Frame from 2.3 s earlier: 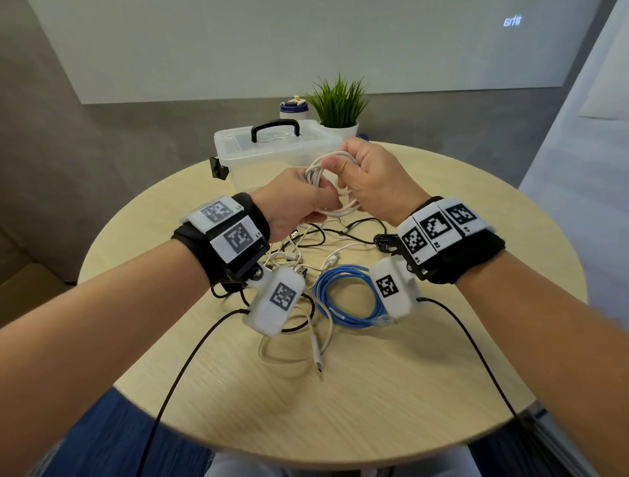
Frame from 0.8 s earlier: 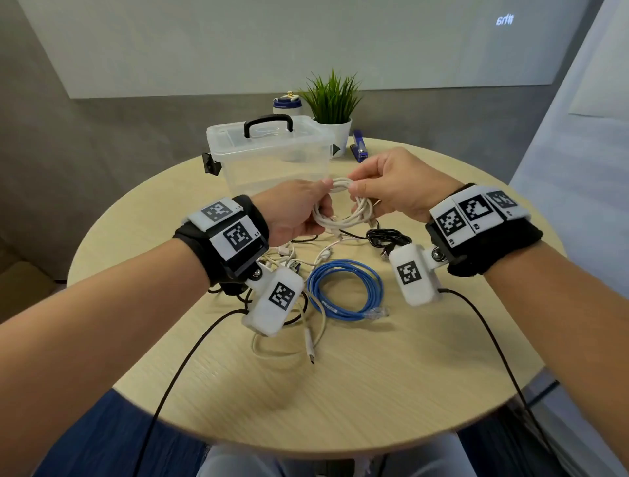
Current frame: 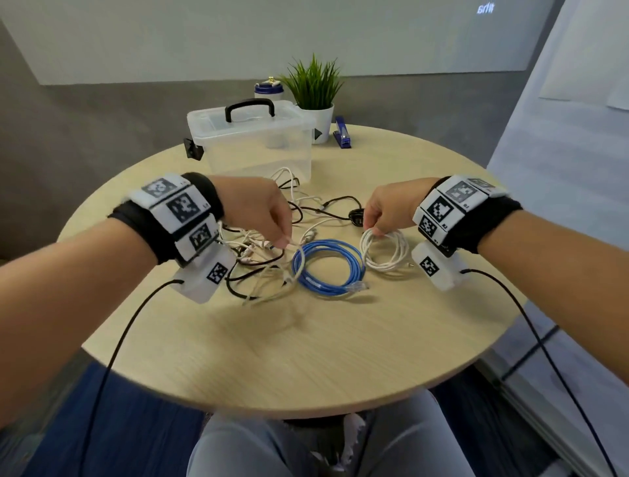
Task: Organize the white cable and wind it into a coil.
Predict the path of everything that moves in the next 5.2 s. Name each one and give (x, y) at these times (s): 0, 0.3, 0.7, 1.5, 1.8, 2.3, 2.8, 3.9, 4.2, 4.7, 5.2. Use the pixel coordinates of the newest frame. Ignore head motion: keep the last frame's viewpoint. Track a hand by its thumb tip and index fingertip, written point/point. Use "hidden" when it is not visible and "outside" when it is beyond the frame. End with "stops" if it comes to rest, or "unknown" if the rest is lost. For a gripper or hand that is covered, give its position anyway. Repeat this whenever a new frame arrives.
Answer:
white cable: (384, 250) (355, 233) stops
off-white USB cable: (277, 268) (303, 192) (286, 153) (328, 164) (332, 168) (302, 128) (339, 128) (316, 123) (346, 124) (316, 149) (316, 145)
left hand: (290, 248)/(287, 244) (302, 178)/(285, 184) (270, 135)/(263, 144) (290, 207)/(307, 208) (295, 219)/(308, 225) (286, 111)/(294, 113) (303, 175)/(319, 161) (281, 132)/(284, 133) (297, 201)/(300, 211) (297, 154)/(300, 164) (294, 158)/(296, 169)
right hand: (371, 233)/(365, 236) (333, 170)/(329, 193) (323, 177)/(326, 194) (375, 82)/(350, 99) (365, 94)/(344, 99) (317, 141)/(304, 166) (364, 80)/(353, 101) (332, 91)/(339, 128) (365, 66)/(353, 89) (318, 148)/(320, 166) (324, 115)/(338, 141)

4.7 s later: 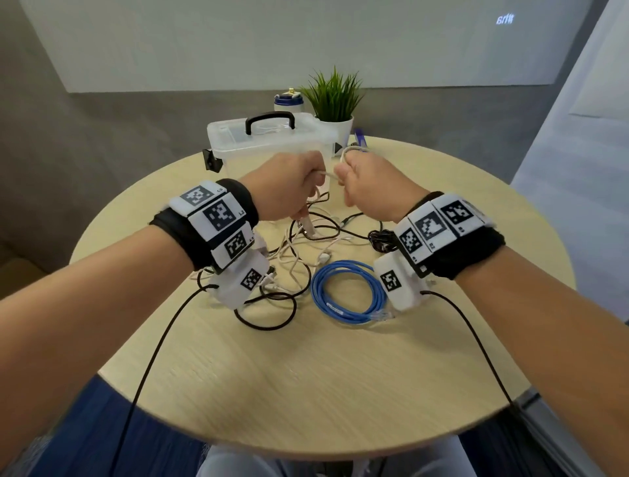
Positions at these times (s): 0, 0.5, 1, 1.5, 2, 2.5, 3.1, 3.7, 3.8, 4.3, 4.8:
off-white USB cable: (339, 167) (341, 164) (364, 133) (384, 127) (362, 153) (361, 171) (348, 181) (338, 193) (338, 193) (349, 184) (340, 185)
left hand: (319, 171)/(321, 182) (315, 176)/(317, 186) (316, 172)/(317, 176) (334, 217)/(337, 226) (342, 185)/(344, 198) (349, 197)/(326, 206) (347, 170)/(347, 137) (336, 140)/(328, 168) (335, 139)/(329, 169) (323, 166)/(323, 174) (324, 148)/(326, 164)
right hand: (341, 165)/(342, 184) (350, 133)/(365, 161) (394, 85)/(391, 119) (404, 76)/(387, 88) (355, 154)/(350, 169) (348, 174)/(359, 186) (356, 135)/(366, 168) (338, 168)/(328, 158) (334, 166)/(327, 175) (353, 158)/(351, 180) (344, 161)/(338, 171)

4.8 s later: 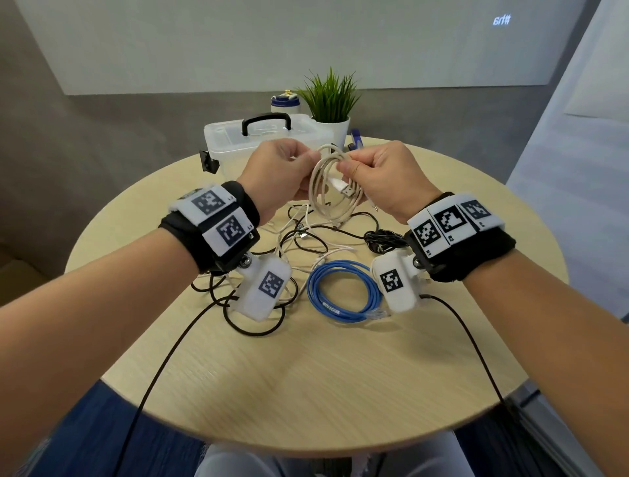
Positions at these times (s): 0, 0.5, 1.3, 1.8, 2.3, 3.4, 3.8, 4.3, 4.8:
off-white USB cable: (335, 185) (333, 176) (349, 183) (349, 177) (345, 175) (362, 184) (361, 198) (340, 169) (335, 165)
left hand: (319, 148)/(321, 164) (323, 156)/(326, 161) (354, 183)/(354, 194) (344, 177)/(328, 201) (340, 172)/(348, 181) (335, 206)/(329, 209) (315, 190)/(309, 189) (307, 173)/(300, 177) (313, 136)/(313, 143)
right hand: (339, 161)/(333, 171) (338, 156)/(330, 160) (348, 122)/(355, 170) (353, 125)/(346, 151) (340, 132)/(346, 151) (355, 116)/(368, 162) (339, 142)/(357, 173) (343, 147)/(333, 161) (342, 143)/(331, 152)

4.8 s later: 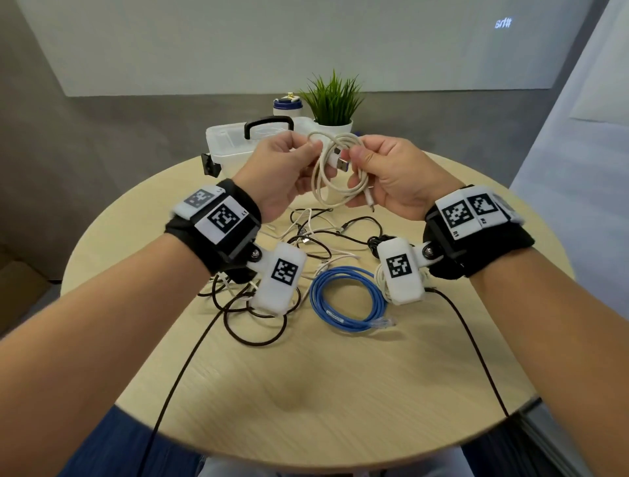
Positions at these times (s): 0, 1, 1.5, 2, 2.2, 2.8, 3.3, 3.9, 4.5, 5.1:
off-white USB cable: (339, 170) (333, 162) (336, 172) (340, 174) (343, 169) (356, 172) (347, 167) (351, 168) (334, 190) (340, 165)
left hand: (317, 141)/(317, 148) (323, 158)/(317, 170) (312, 141)/(324, 167) (325, 150)/(335, 173) (333, 172)/(338, 172) (340, 189)/(341, 196) (330, 180)/(332, 185) (338, 194)/(332, 195) (310, 167)/(298, 167) (329, 179)/(331, 180)
right hand: (347, 148)/(336, 157) (350, 155)/(337, 154) (346, 167)/(333, 157) (350, 161)/(338, 166) (358, 155)/(348, 162) (368, 153)/(359, 155) (355, 166)/(348, 155) (360, 161)/(352, 151) (342, 177)/(335, 158) (351, 160)/(343, 150)

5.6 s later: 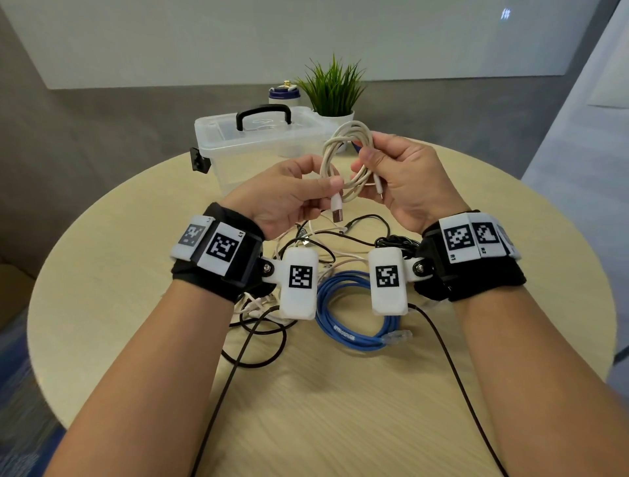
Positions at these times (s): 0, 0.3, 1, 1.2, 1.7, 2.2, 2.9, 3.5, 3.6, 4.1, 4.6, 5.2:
off-white USB cable: (347, 162) (344, 162) (342, 162) (340, 168) (344, 166) (349, 161) (332, 191) (327, 191) (330, 193) (340, 191) (390, 203) (409, 223)
black USB cable: (255, 331) (255, 331) (255, 331) (255, 331) (255, 331) (255, 331) (255, 331) (255, 331) (255, 331) (255, 331) (254, 330) (289, 286)
thin white tangled cable: (326, 248) (326, 248) (326, 248) (326, 248) (326, 248) (326, 248) (326, 248) (326, 248) (326, 248) (326, 248) (326, 248) (318, 233)
left hand: (341, 185)/(338, 179) (342, 185)/(340, 173) (334, 171)/(322, 152) (338, 179)/(325, 157) (352, 183)/(348, 192) (355, 181)/(341, 134) (327, 157)/(328, 167) (324, 152)/(324, 170) (327, 153)/(331, 172) (330, 148)/(354, 179) (332, 233)/(318, 237) (320, 156)/(321, 171)
right hand: (358, 151)/(349, 139) (357, 151)/(347, 137) (352, 156)/(343, 142) (352, 158)/(342, 145) (355, 153)/(345, 142) (362, 153)/(351, 147) (345, 168)/(331, 163) (341, 174)/(331, 175) (342, 179)/(336, 176) (345, 176)/(343, 177) (399, 196)/(409, 204) (423, 234)/(433, 227)

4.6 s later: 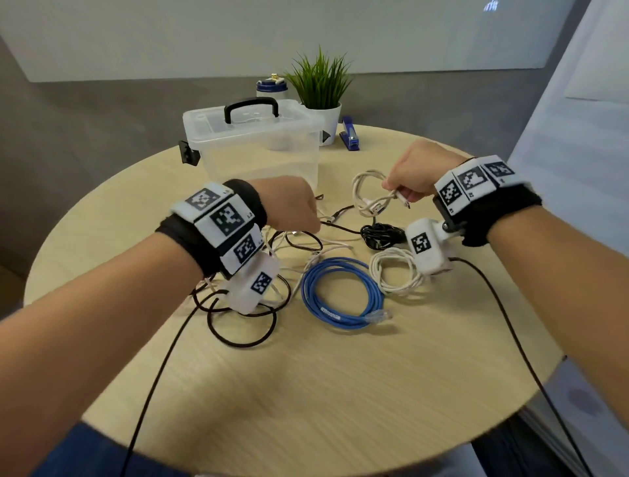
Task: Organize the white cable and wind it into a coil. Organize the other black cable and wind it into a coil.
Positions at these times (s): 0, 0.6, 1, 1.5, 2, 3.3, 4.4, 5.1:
off-white USB cable: (374, 193) (393, 211) (385, 209) stops
black USB cable: (246, 313) (278, 270) (277, 239) (256, 189) (266, 195) (269, 177) (279, 204) (277, 193)
thin white tangled cable: (310, 246) (303, 215) (301, 202) (293, 209) (304, 163) (317, 199) (311, 183) (311, 219)
left hand: (319, 221)/(306, 226) (306, 147)/(307, 162) (291, 101)/(298, 121) (232, 31)/(254, 45) (281, 98)/(271, 107) outside/(299, 71) (290, 128)/(300, 138) (252, 78)/(263, 78)
right hand: (383, 186)/(393, 193) (407, 222)/(417, 215) (308, 184)/(301, 169) (287, 184)/(283, 174) (333, 113)/(330, 117) (332, 179)/(341, 185) (331, 160)/(320, 150) (337, 188)/(321, 166)

